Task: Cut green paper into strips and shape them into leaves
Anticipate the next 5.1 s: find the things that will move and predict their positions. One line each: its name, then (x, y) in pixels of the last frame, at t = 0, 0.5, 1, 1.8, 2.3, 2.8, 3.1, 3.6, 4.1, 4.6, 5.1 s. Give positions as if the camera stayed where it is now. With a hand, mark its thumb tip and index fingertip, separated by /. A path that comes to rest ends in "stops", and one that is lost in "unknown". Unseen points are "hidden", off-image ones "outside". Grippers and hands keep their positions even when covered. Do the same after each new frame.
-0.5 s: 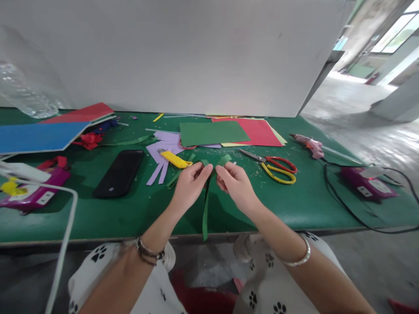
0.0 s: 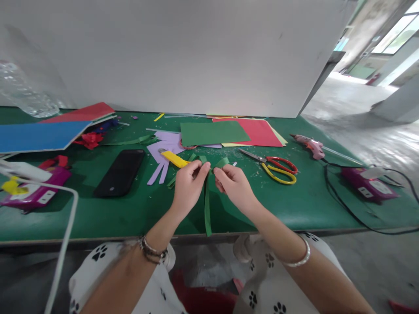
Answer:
long green paper strip: (208, 181) (211, 181) (210, 181) (214, 178) (214, 178) (214, 179) (210, 177) (208, 178) (210, 177) (212, 173) (213, 169)
left hand: (208, 164)/(199, 179) (211, 167)/(202, 181) (209, 167)/(200, 183) (211, 168)/(199, 182) (213, 168)/(202, 183) (214, 169)/(204, 183) (210, 165)/(201, 181) (212, 165)/(201, 180) (213, 164)/(211, 177) (213, 169)/(203, 185) (213, 171)/(207, 180)

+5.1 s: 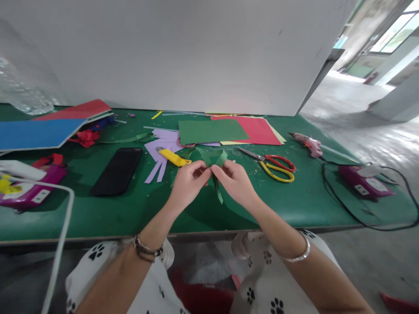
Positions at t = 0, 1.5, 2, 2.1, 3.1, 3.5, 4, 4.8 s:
left hand: (212, 169)/(206, 178) (206, 163)/(199, 180) (211, 167)/(202, 184) (210, 165)/(202, 184) (208, 163)/(200, 182) (212, 166)/(202, 183) stops
right hand: (213, 167)/(226, 179) (212, 169)/(220, 184) (213, 168)/(225, 183) (214, 168)/(224, 183) (213, 169)/(221, 185) (213, 167)/(224, 182) stops

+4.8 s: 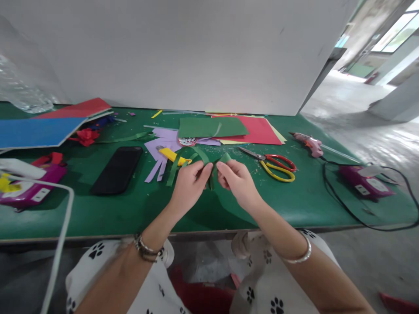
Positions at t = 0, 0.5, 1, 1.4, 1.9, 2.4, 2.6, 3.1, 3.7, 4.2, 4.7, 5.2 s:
long green paper strip: (209, 161) (209, 164) (211, 162) (210, 161) (206, 160) (207, 162) (206, 161) (202, 160) (214, 166) (197, 162) (193, 167) (193, 166)
green paper sheet: (212, 127) (212, 127) (212, 127) (212, 127) (212, 127) (212, 127) (212, 127) (212, 127) (212, 127) (212, 127) (212, 127) (133, 102)
left hand: (212, 165)/(202, 182) (204, 161)/(199, 180) (212, 167)/(203, 183) (211, 165)/(201, 183) (208, 164)/(200, 183) (211, 165)/(203, 184) (211, 165)/(203, 185) (207, 162)/(201, 182) (201, 160)/(204, 174) (202, 176)/(200, 189) (187, 185)/(185, 194) (188, 183)/(185, 191)
right hand: (216, 164)/(224, 180) (212, 169)/(221, 186) (214, 167)/(224, 182) (212, 171)/(222, 185) (211, 169)/(220, 184) (214, 165)/(223, 180) (212, 168)/(222, 183) (213, 168)/(223, 184) (215, 179)/(223, 184) (226, 163)/(225, 171) (171, 131)/(172, 126) (172, 126)/(172, 122)

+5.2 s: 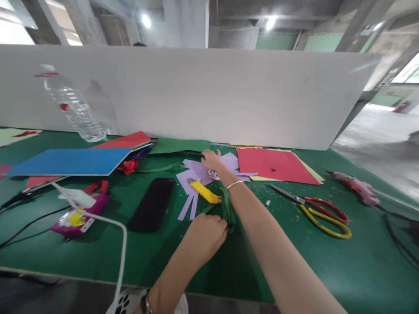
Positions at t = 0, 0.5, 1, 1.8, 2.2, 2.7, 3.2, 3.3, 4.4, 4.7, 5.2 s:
long green paper strip: (227, 207) (234, 207) (235, 209) (235, 207) (239, 211) (251, 217) (252, 207) (252, 207) (267, 245) (259, 241) (249, 244)
green paper sheet: (181, 147) (250, 155) (253, 160) stops
red and yellow scissors: (311, 207) (311, 207) (308, 207) (285, 178) (290, 182) stops
left hand: (224, 228)/(219, 237) (230, 232)/(225, 239) (238, 232)/(230, 245) (234, 227)/(229, 237) (242, 238)/(240, 239) (242, 237)/(234, 245) (217, 214)/(213, 216) (216, 214)/(212, 215) (264, 229)/(277, 247) (257, 226)/(270, 247) (248, 217)/(255, 233)
right hand: (201, 159)/(202, 155) (285, 174)/(277, 173) (294, 204)/(290, 201) (268, 167)/(265, 165) (253, 216)/(235, 211) (264, 210)/(258, 215) (285, 198)/(283, 203) (288, 198)/(286, 202) (276, 226)/(273, 215) (274, 217)/(271, 212) (270, 223)/(271, 223)

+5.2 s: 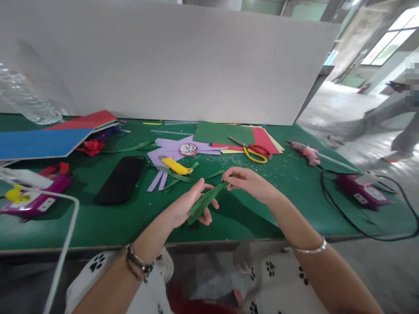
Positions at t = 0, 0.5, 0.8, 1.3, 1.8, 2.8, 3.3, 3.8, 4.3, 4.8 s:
long green paper strip: (207, 200) (213, 185) (212, 183) (212, 187) (213, 186) (214, 191) (215, 193) (215, 194) (214, 186) (215, 181)
left hand: (207, 179)/(215, 192) (207, 186)/(201, 190) (204, 184)/(200, 185) (206, 182)/(207, 190) (208, 191)/(208, 200) (213, 193)/(209, 197) (214, 193)/(208, 207) (215, 191)/(210, 208) (204, 182)/(203, 200) (202, 181)/(201, 196)
right hand: (225, 181)/(226, 182) (231, 174)/(235, 177) (230, 174)/(236, 181) (224, 178)/(232, 179) (224, 180)/(228, 178) (221, 193)/(224, 197) (219, 195)/(223, 199) (218, 196)/(222, 200) (230, 185)/(234, 190) (234, 177)/(238, 182)

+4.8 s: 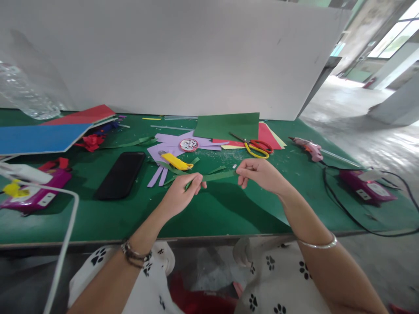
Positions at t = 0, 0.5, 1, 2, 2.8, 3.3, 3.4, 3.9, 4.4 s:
long green paper strip: (216, 176) (215, 200) (191, 215) (185, 185) (199, 202) (195, 194) (195, 193) (203, 195) (205, 201)
green paper strip: (211, 171) (211, 171) (211, 171) (220, 190) (221, 180) (221, 181) (221, 182) (224, 193) (226, 187)
left hand: (203, 177)/(201, 191) (222, 204)/(223, 210) (208, 201)/(203, 211) (196, 171)/(201, 165) (220, 192)/(223, 200) (214, 186)/(209, 192) (213, 185)/(209, 192) (222, 195)/(218, 204) (226, 201)/(220, 210)
right hand: (235, 173)/(240, 178) (221, 197)/(228, 204) (201, 183)/(196, 182) (226, 181)/(217, 183) (227, 169)/(226, 168) (232, 165)/(232, 169) (233, 165)/(232, 169) (228, 168)/(225, 170) (229, 165)/(233, 172)

